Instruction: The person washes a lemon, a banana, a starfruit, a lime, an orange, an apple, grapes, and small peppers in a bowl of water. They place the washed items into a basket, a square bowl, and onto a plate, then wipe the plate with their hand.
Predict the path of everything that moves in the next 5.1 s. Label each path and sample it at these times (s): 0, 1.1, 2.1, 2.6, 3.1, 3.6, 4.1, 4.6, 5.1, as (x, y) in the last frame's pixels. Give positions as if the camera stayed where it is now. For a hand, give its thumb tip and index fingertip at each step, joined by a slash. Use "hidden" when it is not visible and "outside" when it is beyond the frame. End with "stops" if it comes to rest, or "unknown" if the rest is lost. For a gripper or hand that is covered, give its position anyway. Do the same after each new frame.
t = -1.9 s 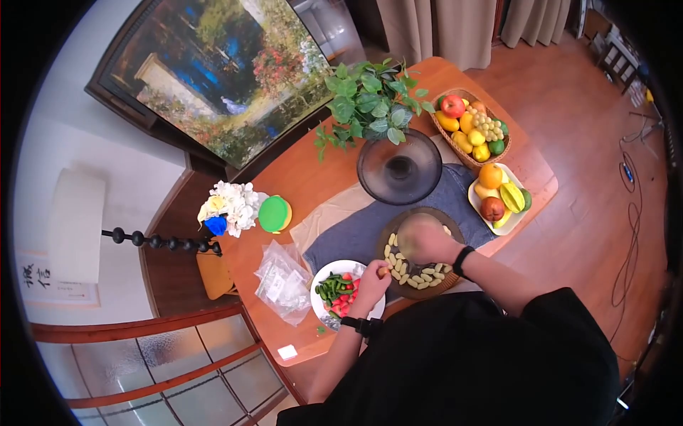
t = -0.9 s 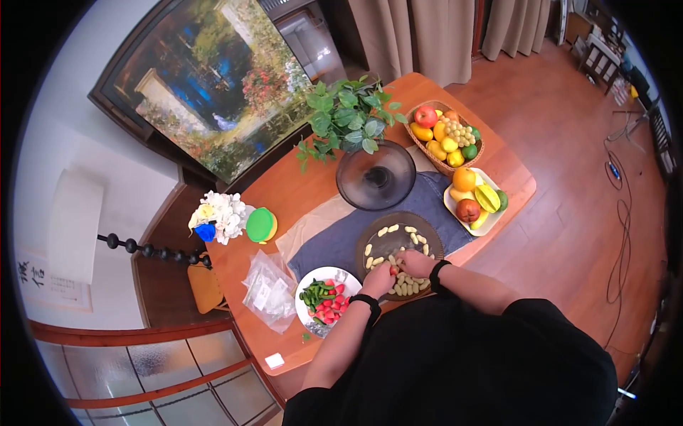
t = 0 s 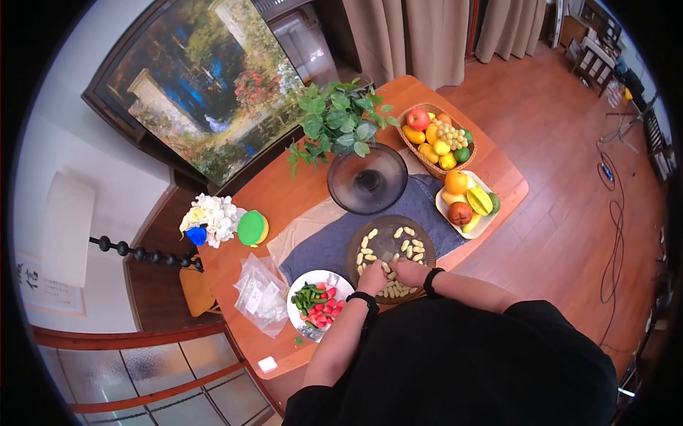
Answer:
handful of peanuts: hidden hidden hidden hidden hidden hidden (383, 272) (377, 274) (358, 269)
left hand: (386, 271)/(383, 270) (340, 299)/(334, 294) (390, 272)/(382, 256) (381, 257)/(383, 257) (375, 254)/(373, 239) (384, 259)/(385, 261) (377, 250)/(387, 255) (374, 252)/(388, 255) (353, 255)/(366, 254)
right hand: (396, 275)/(391, 267) (403, 266)/(393, 254) (398, 263)/(397, 250) (382, 260)/(381, 261) (389, 254)/(380, 239) (386, 265)/(388, 266) (387, 266)/(381, 260) (382, 266)/(371, 265) (392, 237)/(387, 232)

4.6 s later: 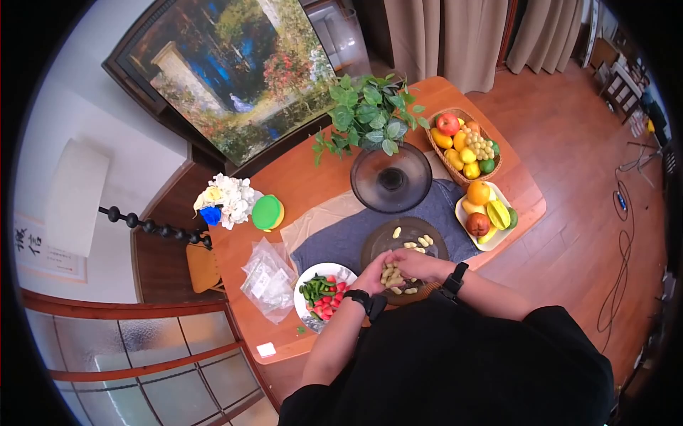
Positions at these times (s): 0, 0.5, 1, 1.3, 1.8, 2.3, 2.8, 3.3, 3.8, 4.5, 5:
handful of peanuts: (392, 276) (374, 269) (321, 299) (322, 299) (327, 285) (329, 286) (334, 280) stops
left hand: (390, 252)/(404, 257) (370, 254)/(382, 254) (310, 288)/(324, 282) (309, 288)/(318, 284) (317, 275)/(331, 268) (312, 274)/(326, 276) (331, 289)/(330, 287) (368, 299)/(367, 290) (372, 305)/(374, 298) (330, 293)/(326, 290) (315, 298)/(306, 292)
right hand: (397, 268)/(387, 266) (411, 240)/(405, 234) (349, 279)/(342, 270) (313, 287)/(309, 275) (321, 275)/(323, 274) (327, 277)/(324, 276) (339, 257)/(336, 258) (387, 239)/(382, 239) (393, 246)/(389, 245) (358, 274)/(358, 272) (350, 270)/(351, 268)

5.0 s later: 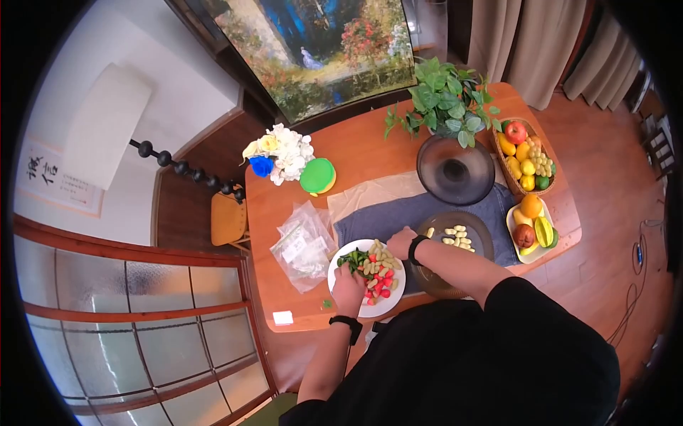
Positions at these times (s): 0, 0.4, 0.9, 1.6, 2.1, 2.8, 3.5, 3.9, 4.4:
handful of peanuts: hidden hidden (454, 262) (444, 276) (436, 266) (428, 250) (354, 285) (357, 280) (370, 268)
left hand: (358, 274)/(350, 266) (360, 277)/(354, 268) (442, 256)/(449, 242) (449, 254)/(446, 253) (439, 236)/(446, 247) (428, 232)/(435, 238) (347, 273)/(350, 269) (356, 271)/(353, 267) (371, 272)/(364, 263)
right hand: (399, 253)/(399, 251) (387, 261)/(382, 261) (453, 254)/(452, 232) (447, 259)/(447, 254) (443, 259)/(434, 244) (459, 245)/(456, 235) (419, 261)/(422, 254) (418, 266)/(420, 262) (436, 264)/(436, 260)

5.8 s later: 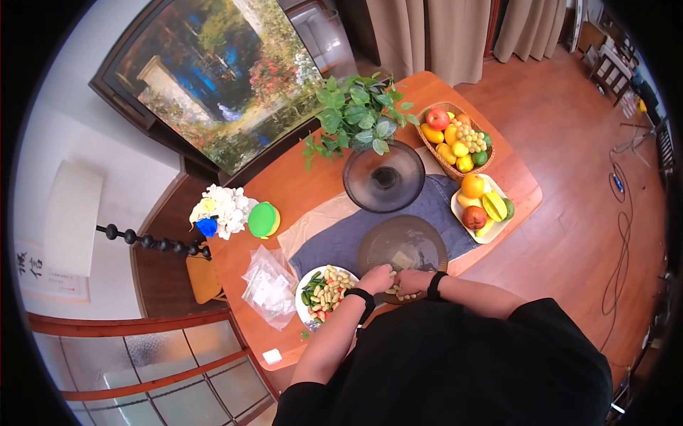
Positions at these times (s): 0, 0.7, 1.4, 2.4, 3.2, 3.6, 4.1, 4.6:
handful of peanuts: (396, 289) (391, 273) (375, 271) (323, 292) (326, 296) hidden hidden hidden
left hand: (392, 279)/(390, 273) (388, 257)/(394, 263) (369, 263)/(378, 262) (324, 292)/(318, 283) (305, 286)/(300, 279) (302, 268)/(303, 264) (311, 265)/(310, 262) (302, 284)/(301, 282)
right hand: (400, 297)/(397, 291) (390, 273)/(389, 269) (399, 255)/(393, 247) (406, 293)/(404, 282) (392, 298)/(390, 294) (407, 297)/(402, 292) (418, 289)/(414, 287) (423, 282)/(419, 280)

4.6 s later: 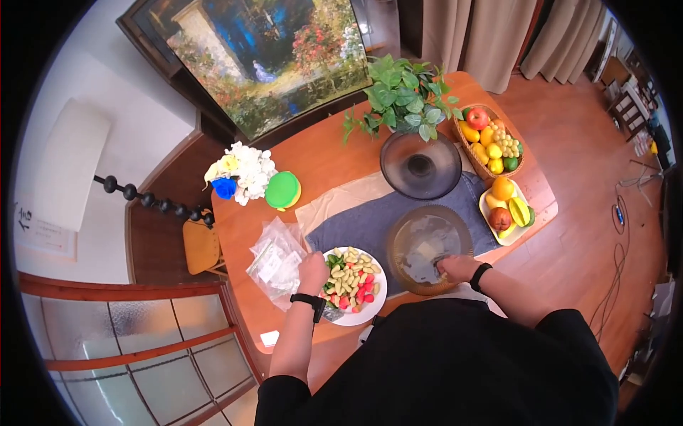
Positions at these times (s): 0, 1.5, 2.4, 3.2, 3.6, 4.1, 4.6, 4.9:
left hand: (322, 263)/(321, 261) (338, 290)/(344, 288) (327, 291)/(329, 289) (382, 270)/(381, 261) (377, 290)/(376, 287) (403, 285)/(405, 283) (396, 285)/(396, 283) (372, 271)/(374, 270)
right hand: (448, 275)/(443, 272) (339, 284)/(334, 283) (467, 241)/(463, 236) (459, 262)/(452, 251) (467, 249)/(461, 238) (479, 242)/(481, 232) (466, 208)/(465, 203) (462, 162)/(456, 171)

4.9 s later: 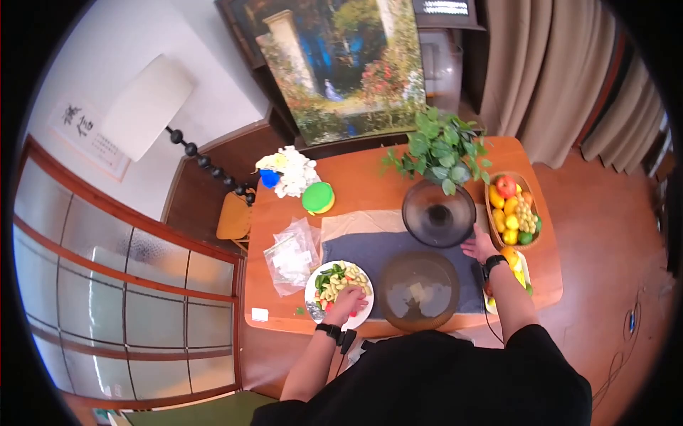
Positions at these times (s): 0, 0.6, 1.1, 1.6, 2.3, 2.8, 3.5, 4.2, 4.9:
smoky glass pedestal dish: (439, 213) (438, 213) (430, 215) (386, 213) (357, 212) stops
left hand: (359, 289)/(363, 289) (404, 215)/(403, 222) (400, 223)/(401, 219) (356, 226)/(359, 221) (330, 228)/(333, 226) (319, 280)/(321, 278) (310, 319)/(310, 317) (323, 329)/(324, 329) (321, 345)/(314, 343)
right hand: (475, 223)/(470, 230) (470, 214)/(470, 221) (463, 214)/(464, 220) (418, 207)/(417, 214) (387, 203)/(390, 209) (485, 275)/(481, 269) (523, 312)/(524, 310) (555, 255)/(553, 252) (533, 232)/(529, 237)

